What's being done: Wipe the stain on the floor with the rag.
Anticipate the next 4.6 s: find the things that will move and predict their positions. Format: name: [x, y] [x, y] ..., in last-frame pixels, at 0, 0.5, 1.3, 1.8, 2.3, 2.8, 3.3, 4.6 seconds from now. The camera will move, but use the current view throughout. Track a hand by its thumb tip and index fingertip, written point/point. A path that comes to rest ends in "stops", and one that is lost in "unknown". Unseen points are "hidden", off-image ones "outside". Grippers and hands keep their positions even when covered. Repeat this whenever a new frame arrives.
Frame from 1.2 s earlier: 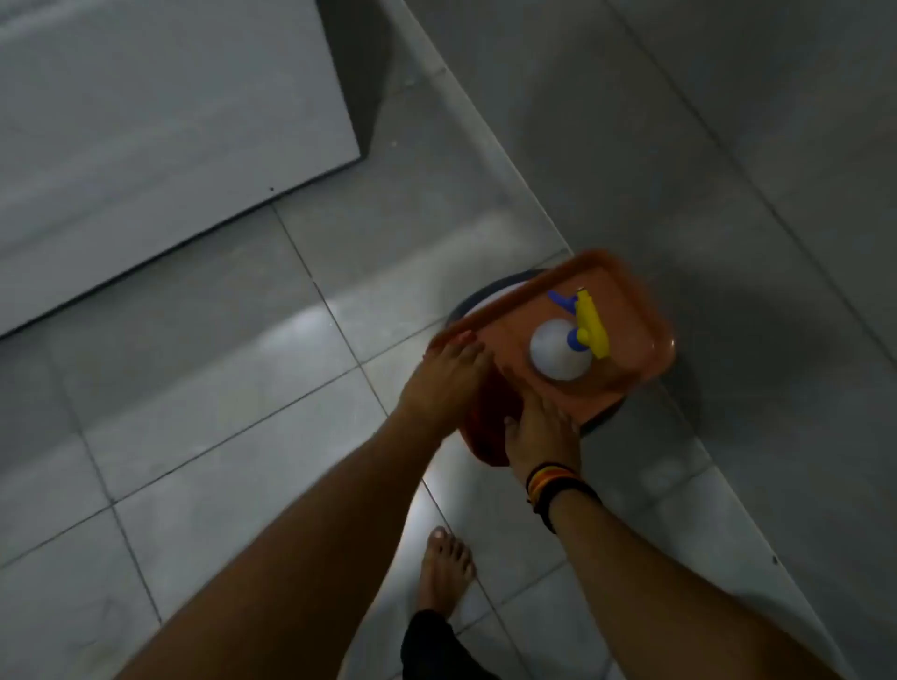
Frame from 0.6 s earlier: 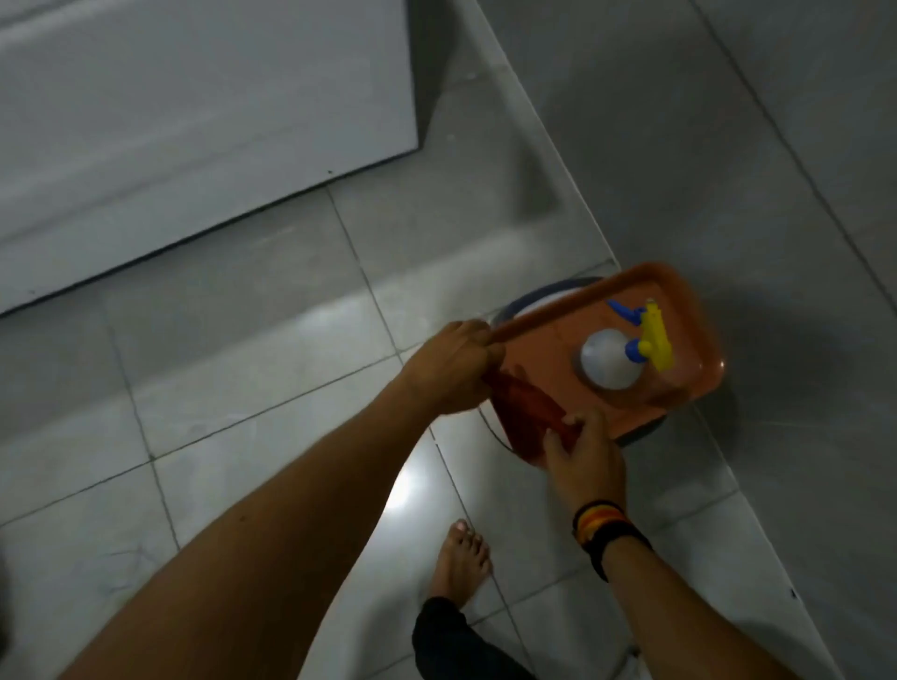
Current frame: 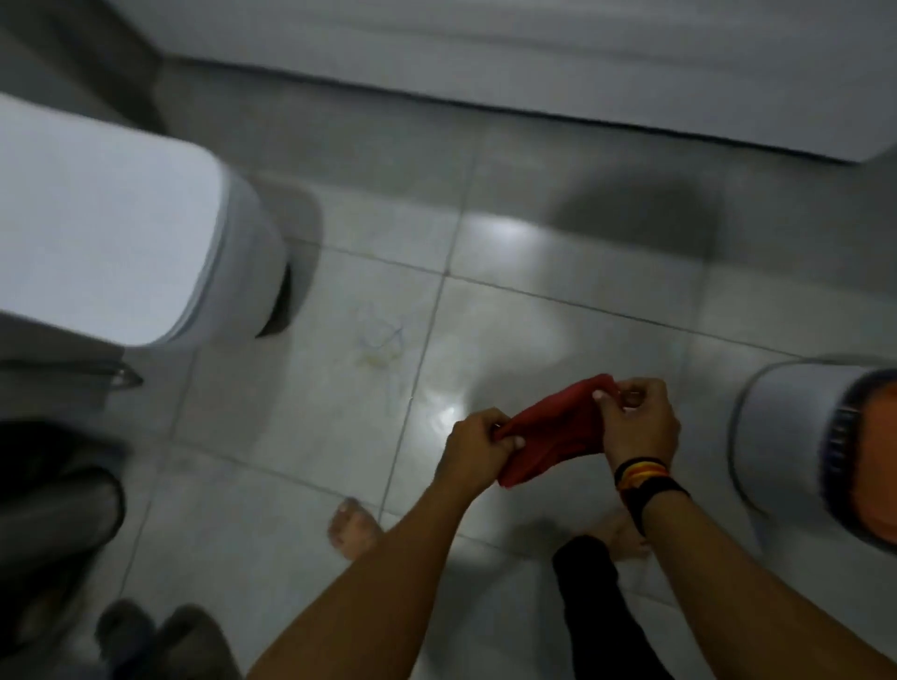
red rag: [558, 428] [433, 414] [446, 426] [417, 407] [399, 379] [375, 361] [359, 371] [412, 393]
left hand: [523, 443]/[518, 439] [428, 440]/[424, 446] [390, 448]/[338, 401] [382, 416]/[322, 386] [380, 417]/[321, 381] [379, 416]/[320, 381] [378, 415]/[319, 381] [386, 430]/[328, 394]
right hand: [598, 392]/[617, 391] [431, 369]/[431, 363] [434, 426]/[427, 402] [405, 409]/[395, 387] [387, 384]/[375, 363] [362, 365]/[351, 344] [346, 380]/[331, 361] [399, 394]/[390, 373]

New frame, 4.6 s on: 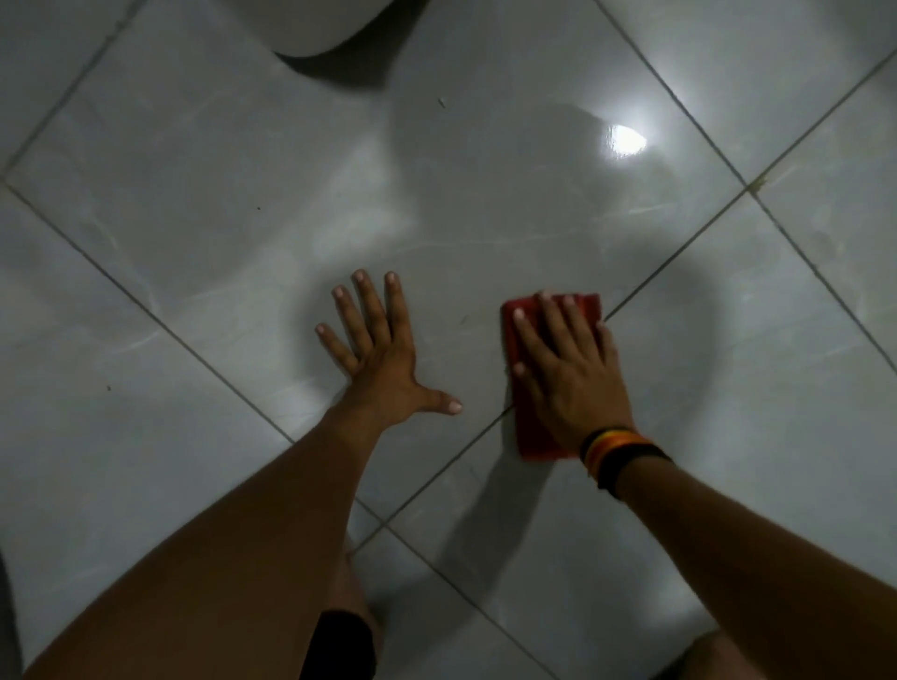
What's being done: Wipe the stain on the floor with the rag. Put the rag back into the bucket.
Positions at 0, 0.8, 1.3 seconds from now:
red rag: [554, 376] outside hidden
left hand: [470, 415]/[385, 281] [797, 627]/[803, 576] unknown
right hand: [524, 361]/[526, 311] outside unknown

